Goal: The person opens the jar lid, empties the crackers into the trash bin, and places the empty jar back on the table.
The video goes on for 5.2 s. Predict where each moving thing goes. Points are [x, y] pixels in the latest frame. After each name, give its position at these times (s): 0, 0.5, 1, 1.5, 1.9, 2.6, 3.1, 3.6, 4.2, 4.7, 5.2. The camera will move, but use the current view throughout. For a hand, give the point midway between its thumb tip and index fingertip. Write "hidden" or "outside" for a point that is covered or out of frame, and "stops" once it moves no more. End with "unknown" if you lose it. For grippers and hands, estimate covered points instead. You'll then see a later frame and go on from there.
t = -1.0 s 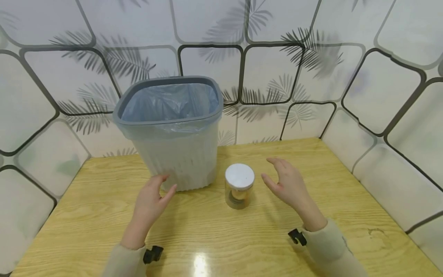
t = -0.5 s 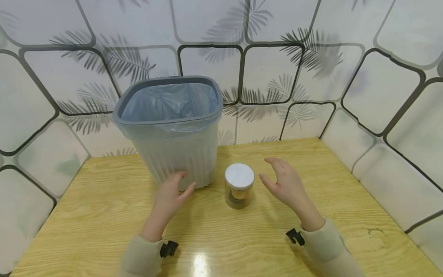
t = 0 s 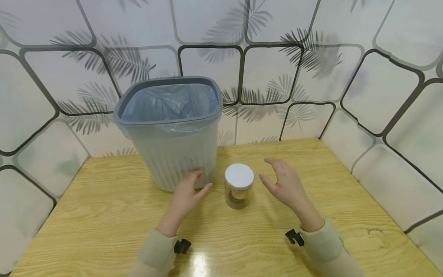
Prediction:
left hand: [208, 178] [221, 179] [230, 183] [233, 184] stops
right hand: [263, 167] [262, 167] [260, 167] [259, 168] [258, 169] [256, 167] [251, 163] [241, 168] [231, 177] stops

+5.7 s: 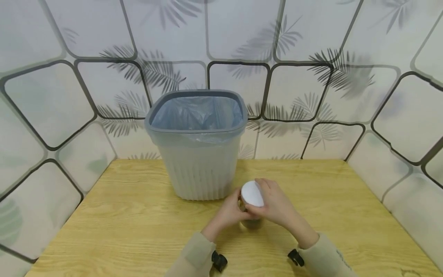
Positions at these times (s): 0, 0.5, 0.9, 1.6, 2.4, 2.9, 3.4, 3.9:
right hand: [251, 192] [251, 194] [251, 195] [250, 196] [248, 198] [248, 197] [247, 197] [245, 200]

